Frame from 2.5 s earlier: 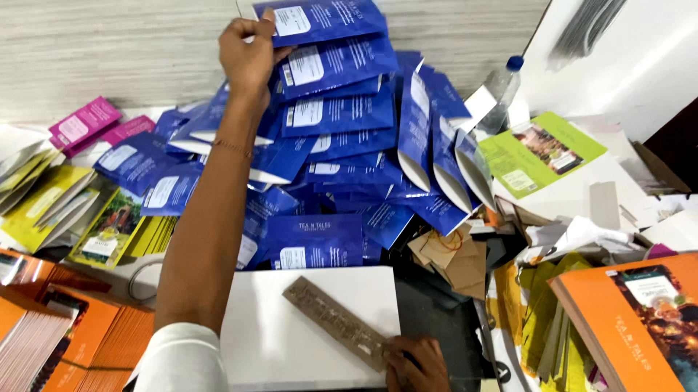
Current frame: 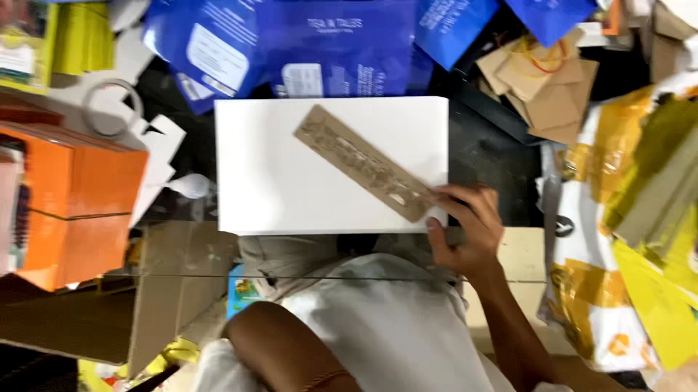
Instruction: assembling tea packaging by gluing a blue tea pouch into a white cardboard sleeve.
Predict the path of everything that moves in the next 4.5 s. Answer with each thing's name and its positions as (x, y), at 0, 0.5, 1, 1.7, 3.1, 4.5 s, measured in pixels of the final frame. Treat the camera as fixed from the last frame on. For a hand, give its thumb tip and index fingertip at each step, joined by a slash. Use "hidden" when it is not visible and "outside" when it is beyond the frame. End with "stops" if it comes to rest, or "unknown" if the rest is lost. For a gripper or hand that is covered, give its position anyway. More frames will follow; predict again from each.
white and blue packaging sheet: (330, 166) (330, 166) (327, 165) (331, 166) (315, 164) (315, 163)
right hand: (427, 219)/(430, 206) (444, 199)/(445, 180) (423, 157)/(446, 121) (417, 158)/(453, 117) (393, 166)/(392, 109) (375, 177)/(365, 139)

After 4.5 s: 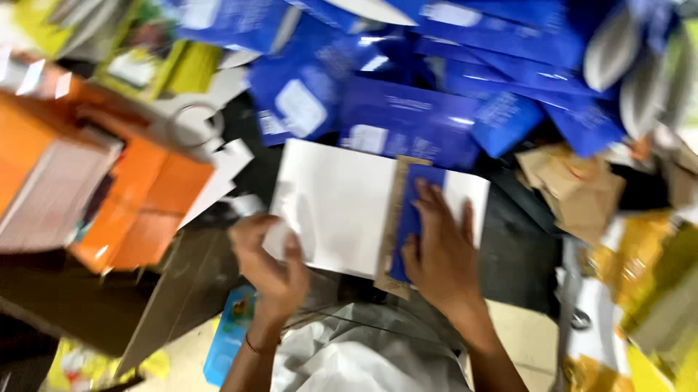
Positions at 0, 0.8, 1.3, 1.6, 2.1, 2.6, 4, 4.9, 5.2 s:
small white glue bottle: (246, 206) (289, 222) (346, 253) (351, 255) (352, 252) (354, 249) (373, 192) (376, 181) (386, 173)
left hand: (295, 235)/(278, 215) (296, 227)/(290, 203) (361, 257)/(359, 248) (367, 260)/(363, 251) (367, 257)/(365, 248) (372, 256)/(369, 245) (391, 195)/(383, 191) (396, 178)/(393, 177) (408, 176)/(395, 158)
right hand: (413, 237)/(412, 203) (408, 252)/(414, 222) (406, 263)/(414, 224) stops

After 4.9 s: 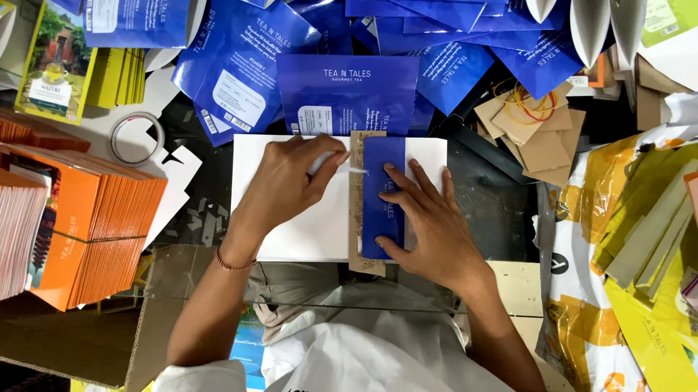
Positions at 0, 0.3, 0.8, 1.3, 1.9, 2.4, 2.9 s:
small white glue bottle: (325, 162) (334, 152) (328, 159) (322, 156) (324, 146) (322, 167) (320, 212)
left hand: (343, 156)/(341, 155) (358, 151)/(339, 134) (357, 154)/(311, 169) (349, 150)/(311, 173) (345, 134)/(320, 163) (345, 157)/(316, 183) (338, 207)/(307, 231)

